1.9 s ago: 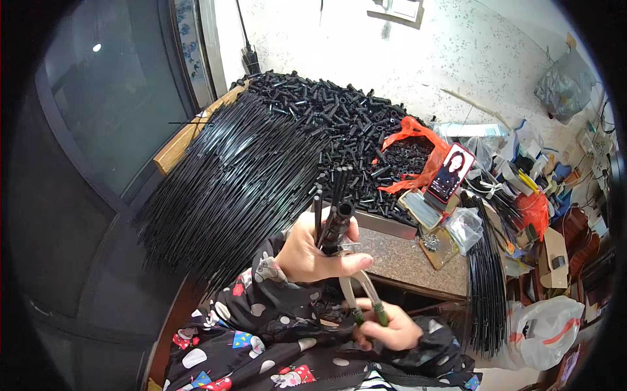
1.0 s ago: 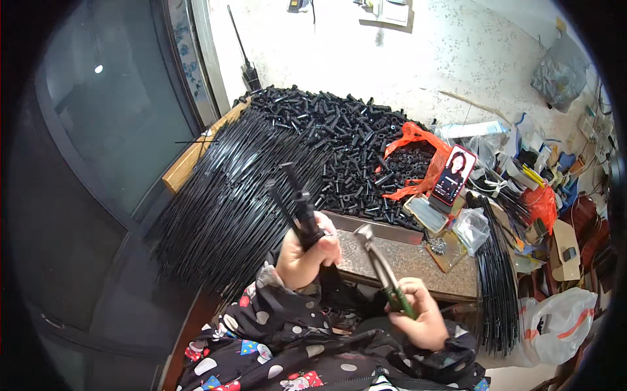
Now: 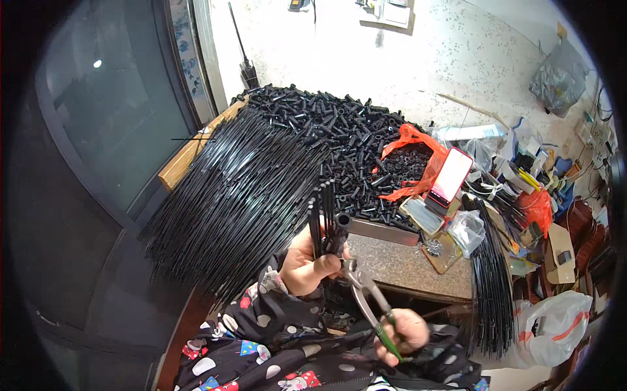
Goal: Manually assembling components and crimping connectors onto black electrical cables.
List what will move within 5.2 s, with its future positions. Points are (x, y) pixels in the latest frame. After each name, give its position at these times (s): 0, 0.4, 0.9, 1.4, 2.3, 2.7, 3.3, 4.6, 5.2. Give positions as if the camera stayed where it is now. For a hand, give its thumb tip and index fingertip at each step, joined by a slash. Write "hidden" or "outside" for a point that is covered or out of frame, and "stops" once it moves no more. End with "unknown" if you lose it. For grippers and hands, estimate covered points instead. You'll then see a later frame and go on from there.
green-handled pincers: (369, 301) (363, 281) (363, 283) (363, 298) (362, 298) (368, 306) (372, 294) (441, 230) (423, 235)
black rod bundle with connector: (328, 227) (304, 217) (310, 218) (328, 237) (322, 241) (331, 239) (334, 241) (358, 247) (356, 247)
left hand: (334, 258)/(341, 238) (334, 239)/(334, 235) (336, 241)/(332, 237) (369, 284)/(350, 255) (358, 296)/(343, 242) (355, 301)/(346, 252) (359, 292)/(350, 241) (386, 271)/(375, 246) (384, 270)/(373, 250)
right hand: (392, 329)/(382, 332) (378, 324)/(376, 303) (385, 314)/(384, 298) (368, 326)/(356, 302) (371, 334)/(365, 301) (375, 347)/(358, 336) (372, 333)/(366, 305) (434, 256)/(437, 251) (438, 255)/(439, 246)

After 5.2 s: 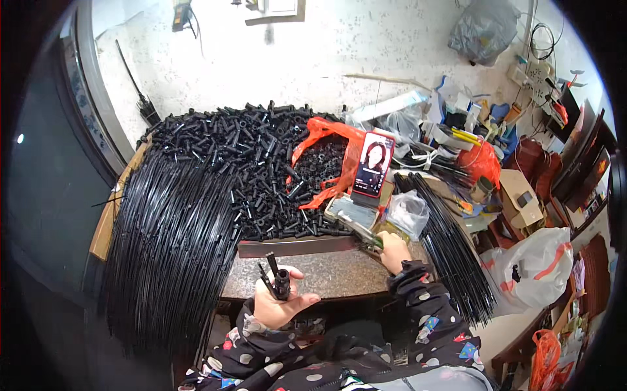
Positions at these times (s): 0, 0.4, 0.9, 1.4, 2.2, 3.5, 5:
green-handled pincers: (359, 231) (391, 249) (385, 279) (391, 343) (304, 343) (337, 279) (350, 268)
black rod bundle with connector: (277, 282) (318, 286) (306, 305) (299, 303) (247, 292) (249, 291) (310, 305)
left hand: (316, 297)/(298, 278) (353, 311)/(333, 268) (346, 334)/(323, 283) (341, 347)/(333, 289) (293, 318)/(279, 302) (285, 314)/(272, 278) (320, 310)/(312, 301)
right hand: (381, 246)/(379, 237) (338, 290)/(350, 283) (323, 318)/(336, 307) (314, 325)/(330, 310) (336, 362)/(310, 345) (351, 308)/(352, 298) (329, 305)/(324, 295)

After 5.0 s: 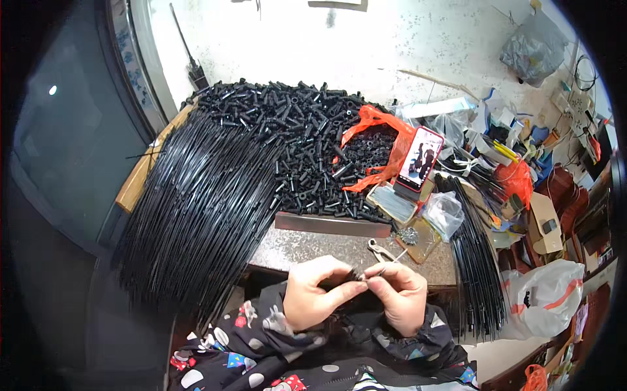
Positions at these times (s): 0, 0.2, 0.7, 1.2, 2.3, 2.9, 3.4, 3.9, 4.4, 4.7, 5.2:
green-handled pincers: (383, 255) (383, 255) (383, 255) (383, 255) (383, 255) (383, 255) (383, 255) (383, 255) (383, 255) (391, 261) (369, 281)
black rod bundle with connector: (351, 280) (358, 280) (391, 245) (397, 250) (358, 307) (368, 290) (366, 294) (352, 323) (350, 289) (310, 278) (308, 256)
black plastic round cap: hidden hidden hidden (371, 169) (367, 288) (375, 271) (372, 278) (353, 315) (350, 282) (310, 272) (307, 249)
left hand: (359, 287)/(352, 276) (368, 288)/(367, 270) (376, 194)/(377, 189) (368, 174)/(368, 165) (352, 302)/(361, 292) (365, 282)/(362, 275) (366, 293)/(359, 271) (340, 315)/(368, 308) (353, 295)/(357, 281) (338, 280)/(334, 278) (300, 234)/(329, 231)
right hand: (371, 283)/(367, 272) (381, 282)/(374, 276) (408, 238)/(403, 236) (420, 230)/(415, 228) (368, 296)/(354, 277) (376, 281)/(377, 264) (370, 290)/(372, 273) (345, 323)/(367, 257) (358, 299)/(372, 292) (393, 286)/(400, 265) (384, 323)/(389, 312)

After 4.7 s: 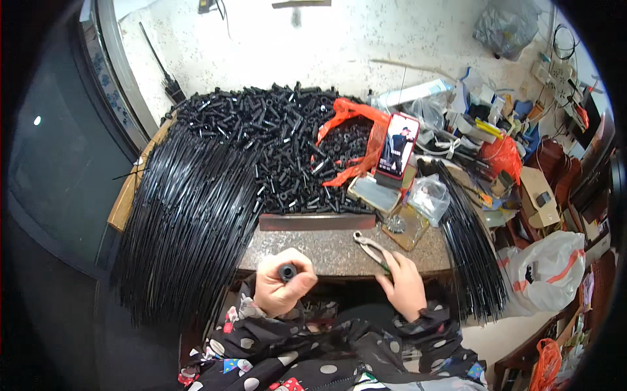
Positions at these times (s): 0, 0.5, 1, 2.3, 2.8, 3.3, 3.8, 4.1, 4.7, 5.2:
green-handled pincers: (376, 254) (351, 276) (338, 307) (343, 281) (346, 303) (384, 228) (366, 220) (373, 212) (391, 205) (413, 222)
black rod bundle with connector: (288, 278) (284, 257) (288, 283) (282, 279) (298, 278) (305, 265) (303, 260) (299, 265) (302, 278) (345, 277)
black plastic round cap: (287, 272) (282, 250) (287, 278) (279, 267) (296, 267) (303, 259) (303, 255) (298, 261) (302, 274) (345, 269)
left hand: (315, 277)/(312, 276) (272, 237)/(303, 231) (274, 257)/(306, 247) (330, 299)/(305, 250) (335, 276)/(321, 260) (343, 266)/(326, 236) (341, 261)/(326, 234) (336, 265)/(321, 241) (338, 277)/(326, 259) (378, 279)/(361, 238)
right hand: (381, 279)/(385, 257) (372, 316)/(376, 305) (361, 331)/(351, 338) (363, 307)/(359, 277) (356, 337)/(337, 317) (380, 256)/(383, 250) (392, 232)/(390, 225) (395, 231)/(394, 223) (402, 228)/(405, 218) (363, 269)/(374, 254)

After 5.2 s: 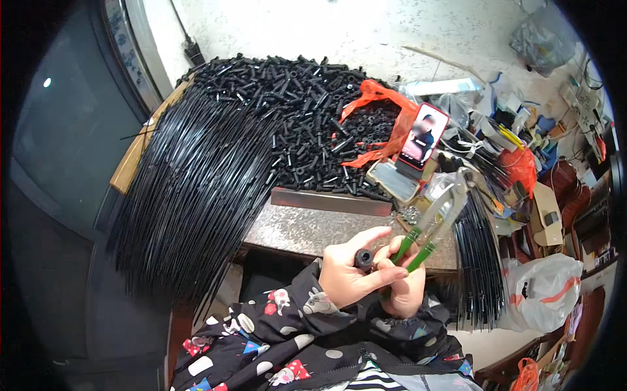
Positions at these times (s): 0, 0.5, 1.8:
green-handled pincers: (438, 219) (436, 232) (354, 292)
black rod bundle with connector: (362, 266) (343, 280) (308, 260)
black plastic round cap: (363, 258) (344, 272) (307, 248)
left hand: (396, 272)/(384, 227) (379, 287)/(361, 234) (346, 265)/(337, 235)
right hand: (382, 260)/(394, 246) (360, 278)/(375, 263) (366, 321)/(348, 294)

